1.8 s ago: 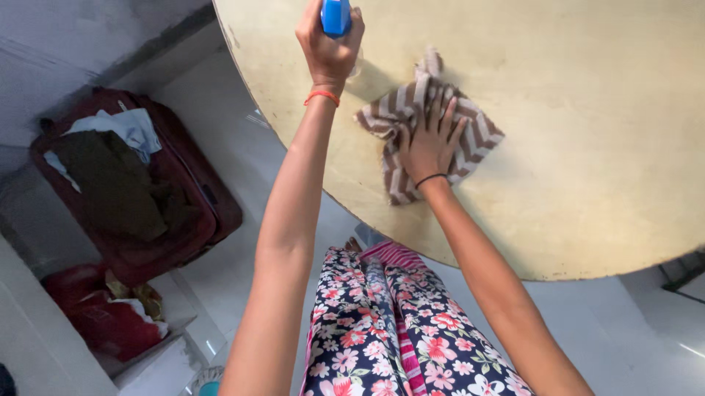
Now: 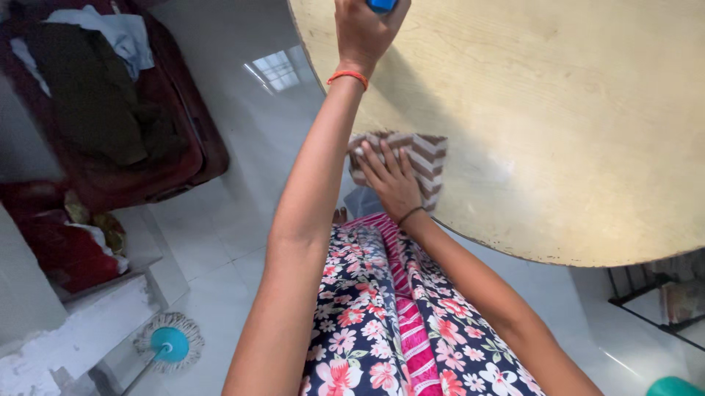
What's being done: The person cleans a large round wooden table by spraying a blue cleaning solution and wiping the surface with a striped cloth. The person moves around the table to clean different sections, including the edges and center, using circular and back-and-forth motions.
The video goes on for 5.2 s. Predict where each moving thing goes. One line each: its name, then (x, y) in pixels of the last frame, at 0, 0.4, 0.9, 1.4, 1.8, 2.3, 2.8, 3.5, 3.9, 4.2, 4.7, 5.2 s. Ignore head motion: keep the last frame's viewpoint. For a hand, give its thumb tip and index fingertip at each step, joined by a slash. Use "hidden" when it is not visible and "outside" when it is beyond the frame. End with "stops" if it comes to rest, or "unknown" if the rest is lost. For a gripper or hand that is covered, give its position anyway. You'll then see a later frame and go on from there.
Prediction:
blue-topped spray bottle: (381, 6) (372, 13) (374, 19) (298, 56) (365, 84) (463, 144) (520, 190) (593, 188) (653, 191) (656, 187) (653, 196) outside
brown and white striped cloth: (401, 167) (400, 157) (465, 53) (369, 63) (411, 162) (523, 230) (539, 227) (585, 244) (636, 232) (654, 224) (672, 213) (676, 212)
left hand: outside/(384, 3) (394, 4)/outside (390, 14)/outside (323, 46)/(313, 32) (389, 77)/(384, 66) (479, 149)/(483, 133) (535, 193)/(543, 181) (600, 191)/(616, 181) (656, 192)/(679, 181) (660, 190)/(677, 175) (663, 193)/(678, 183) outside
right hand: (373, 179)/(361, 155) (385, 183)/(377, 147) (437, 43)/(478, 6) (340, 82)/(331, 36) (384, 183)/(376, 153) (501, 240)/(519, 210) (530, 223)/(564, 234) (586, 252)/(613, 260) (653, 238)/(658, 243) (666, 230)/(676, 242) (690, 219)/outside (664, 209)/(700, 204)

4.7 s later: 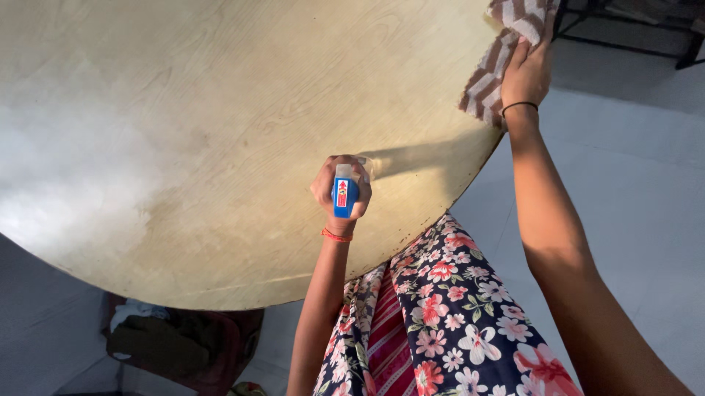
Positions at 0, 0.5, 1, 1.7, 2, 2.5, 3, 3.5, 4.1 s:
blue-topped spray bottle: (347, 190) (430, 125) (449, 86) outside outside outside outside outside outside
brown and white striped cloth: (504, 53) (486, 69) (491, 30) outside outside outside outside outside outside
left hand: (359, 171)/(351, 161) (447, 119)/(431, 99) (467, 79)/(449, 60) outside outside outside outside outside outside
right hand: (522, 43)/(549, 18) (474, 78)/(495, 42) (482, 40)/outside outside outside outside outside outside outside

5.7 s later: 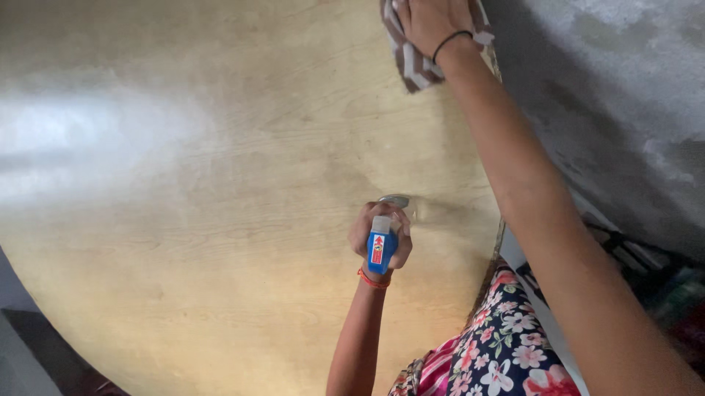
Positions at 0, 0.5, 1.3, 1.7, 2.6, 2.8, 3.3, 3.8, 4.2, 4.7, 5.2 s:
blue-topped spray bottle: (382, 241) (337, 269) (330, 353) (329, 359) (331, 325) (323, 318) (314, 249) (313, 232) (339, 249) (306, 280) (309, 270)
brown and white striped cloth: hidden (422, 107) (387, 237) (356, 260) (362, 171) (350, 173) (344, 67) (348, 63) (318, 154) (327, 82) (294, 116)
left hand: (399, 218)/(389, 207) (349, 251)/(339, 246) (340, 339)/(327, 333) (341, 353)/(326, 342) (340, 321)/(321, 306) (335, 311)/(314, 298) (326, 244)/(307, 230) (317, 210)/(316, 216) (350, 240)/(332, 233) (313, 257)/(292, 255) (315, 250)/(292, 247)

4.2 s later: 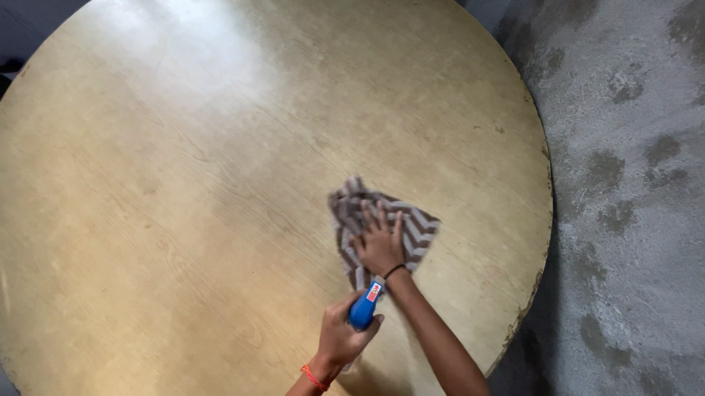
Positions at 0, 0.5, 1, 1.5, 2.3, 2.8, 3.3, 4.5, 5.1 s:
blue-topped spray bottle: (362, 311) (323, 310) (336, 306) (334, 304) (330, 326) outside outside (166, 358) (164, 369)
brown and white striped cloth: (380, 231) (428, 201) (391, 196) (383, 225) (454, 299) (384, 373) (377, 395) (288, 349) (295, 373)
left hand: (379, 314)/(368, 295) (344, 299)/(334, 283) (353, 296)/(345, 279) (351, 294)/(344, 275) (347, 324)/(339, 301) outside outside (189, 349)/(180, 341) (187, 357)/(174, 350)
right hand: (357, 235)/(361, 215) (406, 191)/(421, 171) (374, 197)/(382, 169) (358, 224)/(374, 201) (437, 285)/(462, 269) (368, 356)/(396, 342) (372, 376)/(398, 363) (279, 358)/(284, 323) (283, 384)/(284, 347)

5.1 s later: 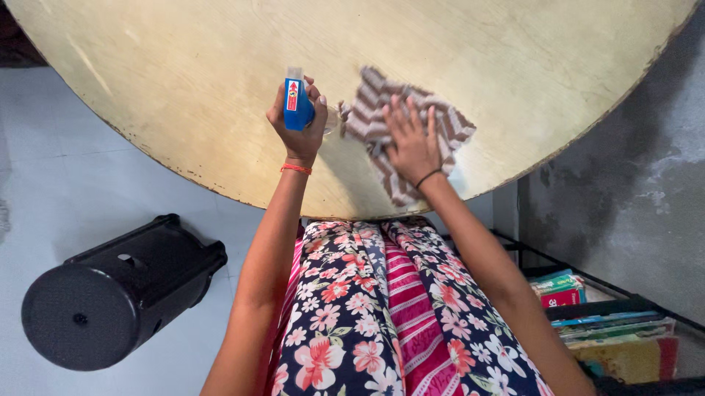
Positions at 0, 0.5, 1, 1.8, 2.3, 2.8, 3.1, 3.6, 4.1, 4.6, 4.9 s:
blue-topped spray bottle: (301, 107) (305, 109) (302, 108) (299, 105) (304, 110) (310, 105) (315, 107) (323, 134) (318, 144) (313, 142) (318, 135)
brown and white striped cloth: (405, 132) (433, 160) (493, 142) (434, 114) (474, 125) (446, 140) (375, 168) (374, 177) (457, 161) (484, 108) (392, 122)
left hand: (320, 95)/(307, 86) (324, 97)/(313, 89) (322, 97)/(309, 86) (316, 93)/(307, 86) (321, 96)/(310, 88) (330, 99)/(319, 85) (333, 105)/(325, 88) (341, 130)/(334, 115) (338, 134)/(328, 121) (333, 131)/(323, 122) (335, 127)/(324, 117)
right hand: (393, 145)/(392, 108) (406, 163)/(423, 139) (470, 129)/(501, 107) (411, 108)/(429, 84) (445, 115)/(470, 91) (416, 140)/(436, 113) (351, 171)/(357, 141) (360, 194)/(368, 166) (437, 162)/(452, 137) (463, 110)/(481, 76) (385, 131)/(383, 98)

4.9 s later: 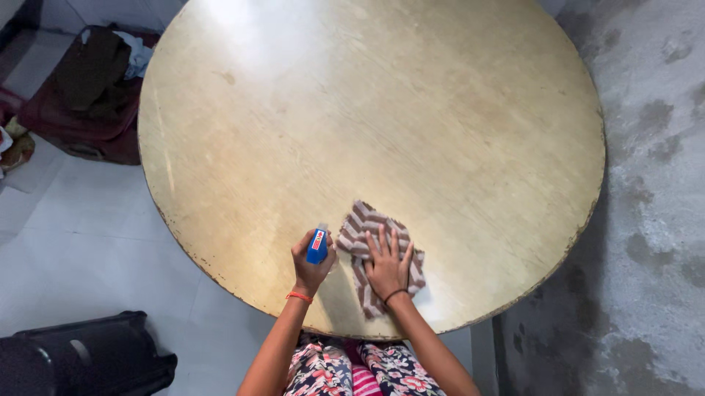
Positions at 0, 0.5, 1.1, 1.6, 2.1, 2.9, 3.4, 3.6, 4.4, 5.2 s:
brown and white striped cloth: (378, 255) (420, 271) (426, 264) (460, 201) (481, 230) (451, 255) (442, 284) (428, 255) (380, 279) (417, 310)
right hand: (371, 261)/(374, 235) (406, 257)/(419, 247) (408, 252)/(424, 247) (444, 196)/(460, 180) (466, 228)/(481, 209) (438, 257)/(457, 239) (434, 283)/(445, 258) (415, 250)/(433, 236) (362, 282)/(370, 265) (404, 315)/(404, 287)

